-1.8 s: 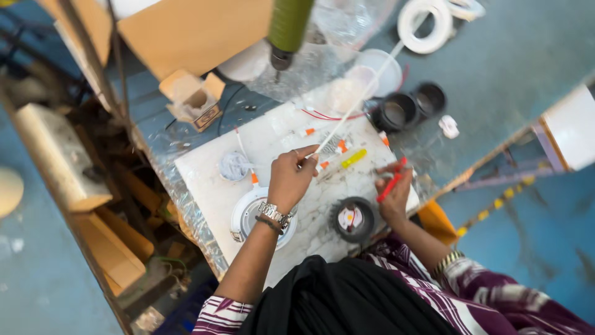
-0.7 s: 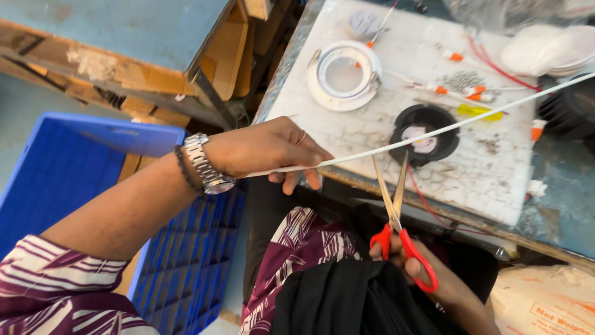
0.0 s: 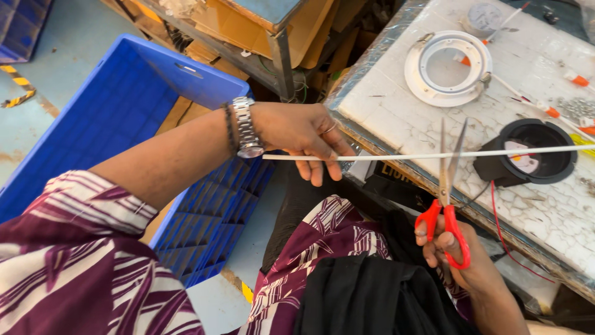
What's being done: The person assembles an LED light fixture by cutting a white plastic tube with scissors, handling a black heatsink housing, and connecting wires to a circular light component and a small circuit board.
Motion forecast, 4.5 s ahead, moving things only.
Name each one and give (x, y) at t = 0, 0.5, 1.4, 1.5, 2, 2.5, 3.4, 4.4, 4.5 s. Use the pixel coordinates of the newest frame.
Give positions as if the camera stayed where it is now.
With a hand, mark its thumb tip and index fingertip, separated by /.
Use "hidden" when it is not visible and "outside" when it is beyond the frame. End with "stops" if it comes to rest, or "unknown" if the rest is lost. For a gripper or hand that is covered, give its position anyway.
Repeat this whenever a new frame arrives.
red-handled scissors: (444, 198) (440, 195) (434, 190) (434, 189) (442, 186) (445, 185) (425, 179) stops
long white plastic tube: (437, 155) (446, 154) (513, 150) (516, 150) (524, 143) (460, 130) (556, 129) (539, 129) (513, 131)
left hand: (333, 157)/(353, 156) (365, 146)/(370, 157) (422, 152)/(424, 156) (419, 151)/(425, 156) (401, 147)/(414, 147) (434, 110)/(421, 127) (422, 125)/(424, 127) (416, 131)/(423, 132) (415, 137)/(424, 134)
right hand: (450, 235)/(422, 234) (441, 233)/(418, 231) (434, 227)/(415, 227) (435, 227)/(416, 227) (443, 220)/(422, 223) (440, 215)/(425, 222) (411, 207)/(408, 212) (418, 212)/(407, 218) (424, 214)/(408, 218)

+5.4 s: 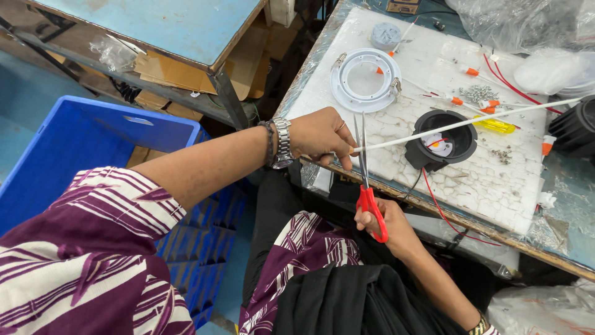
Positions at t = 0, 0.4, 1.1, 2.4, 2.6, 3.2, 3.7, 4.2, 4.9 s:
red-handled scissors: (365, 183) (365, 184) (364, 185) (541, 195) (552, 195) stops
long white plastic tube: (456, 125) (459, 125) (466, 121) (554, 119) (494, 109) stops
short white plastic tube: hidden hidden hidden (477, 124) (546, 173) (573, 188) stops
black heatsink housing with LED and wires: (441, 140) (441, 140) (441, 140) (441, 140) (441, 140) (441, 140) (441, 152) (443, 156) (462, 144)
left hand: (345, 156)/(353, 154) (347, 156)/(354, 154) (349, 158)/(355, 157) (502, 96)/(496, 71) (556, 160)/(555, 141) (389, 189)/(390, 161) (400, 203)/(422, 176) (401, 199)/(417, 180) (420, 199)/(430, 175)
right hand: (360, 213)/(360, 220) (359, 212)/(358, 219) (355, 212)/(355, 219) (580, 217)/(582, 218) (571, 197)/(565, 182) (533, 184)/(557, 164) (432, 184)/(427, 169) (436, 193)/(427, 182) (455, 187)/(443, 180)

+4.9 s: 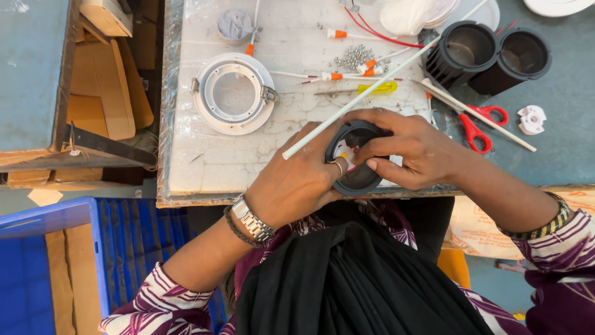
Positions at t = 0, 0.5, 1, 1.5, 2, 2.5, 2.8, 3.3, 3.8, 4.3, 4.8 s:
black heatsink housing with LED and wires: (356, 157) (351, 157) (350, 156) (348, 152) (348, 156) (347, 155) (345, 168) (353, 163) (361, 122) (441, 196) (444, 185)
left hand: (344, 193)/(345, 163) (342, 190)/(345, 159) (342, 190)/(338, 161) (342, 190)/(335, 161) (344, 190)/(340, 156) (345, 191)/(340, 159) (326, 194)/(338, 172) (344, 194)/(365, 179) (373, 162)/(368, 133) (435, 222)/(444, 200) (432, 217)/(455, 204)
right hand: (374, 164)/(360, 160) (366, 164)/(354, 153) (363, 165)/(354, 149) (354, 190)/(348, 148) (362, 180)/(362, 162) (364, 187)/(359, 175) (360, 195)/(343, 185) (402, 185)/(403, 165) (366, 171)/(374, 157) (396, 153)/(396, 132) (420, 149)/(417, 117)

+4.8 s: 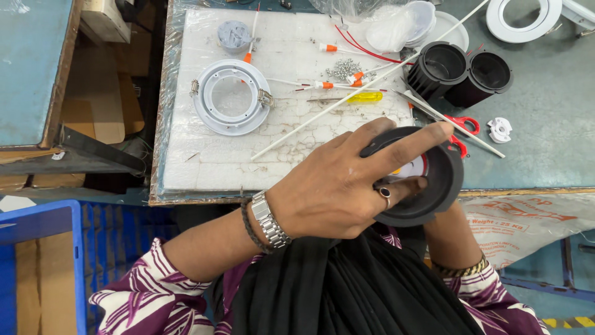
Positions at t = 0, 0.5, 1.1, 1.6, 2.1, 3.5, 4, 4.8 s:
short white plastic tube: (456, 125) (456, 125) (456, 125) (456, 125) (456, 125) (424, 120) outside outside
black heatsink housing with LED and wires: (410, 176) (386, 165) (340, 169) (332, 176) (340, 159) (324, 168) stops
left hand: (401, 201)/(419, 190) (374, 191)/(393, 172) (323, 154)/(340, 160) (331, 162)/(328, 177) (323, 144)/(335, 124) (313, 25)/(311, 21) (374, 144)/(369, 146) (376, 149)/(366, 157)
right hand: (394, 156)/(392, 129) (392, 174)/(392, 170) (389, 202)/(385, 218) (385, 147)/(381, 170) (354, 127)/(353, 150) (461, 139)/(465, 129) (525, 126)/(544, 110) (514, 121)/(516, 109)

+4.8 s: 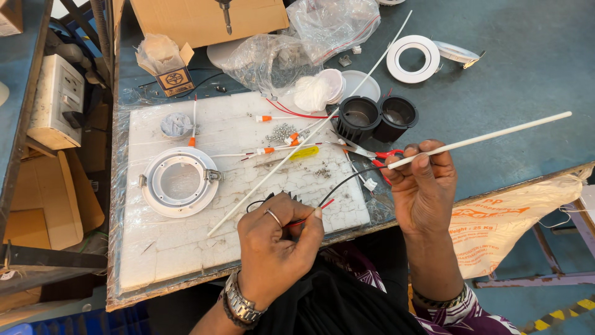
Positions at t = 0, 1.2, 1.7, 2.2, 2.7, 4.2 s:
short white plastic tube: (480, 139) (417, 129) (412, 113) (362, 76) (332, 116) (322, 130)
black heatsink housing with LED and wires: (284, 200) (284, 200) (284, 200) (284, 200) (284, 200) (248, 245)
left hand: (314, 212)/(308, 221) (329, 207)/(324, 210) (336, 164)/(322, 93) (279, 193)/(281, 172) (284, 190)/(283, 178) (279, 223)/(274, 182)
right hand: (423, 158)/(422, 148) (384, 169)/(377, 151) (352, 138)/(356, 123) (307, 125)/(304, 97) (275, 182)/(273, 176) (284, 196)/(279, 190)

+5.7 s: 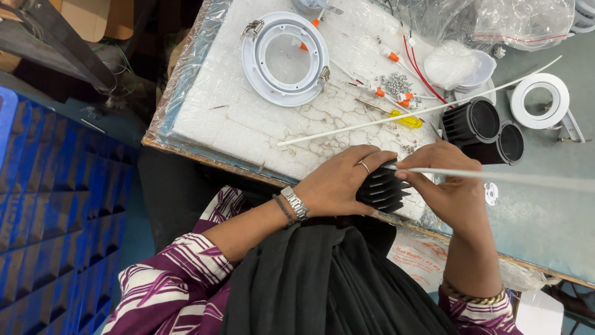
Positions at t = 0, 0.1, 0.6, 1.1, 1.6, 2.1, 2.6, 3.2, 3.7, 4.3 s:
short white plastic tube: (497, 177) (497, 201) (494, 165) (503, 161) (424, 132) (424, 146) (403, 184) (384, 218) (380, 234) (277, 14)
black heatsink housing with LED and wires: (379, 187) (379, 187) (380, 189) (374, 168) (358, 158) (358, 158) (360, 155) (364, 153) (362, 168) (367, 95)
left hand: (373, 215)/(392, 153) (373, 215)/(391, 153) (374, 217)/(390, 155) (367, 201)/(391, 134) outside outside (580, 245)/(557, 225) (382, 310)/(435, 261) (365, 203)/(398, 166) (362, 91)/(382, 75)
right hand: (397, 172)/(403, 165) (403, 175)/(402, 164) (394, 168)/(402, 161) (395, 152)/(402, 143) (384, 136)/(390, 133) (392, 139)/(394, 137) (380, 185)/(394, 138) (369, 193)/(391, 148) (363, 201)/(385, 153) (451, 199)/(497, 163)

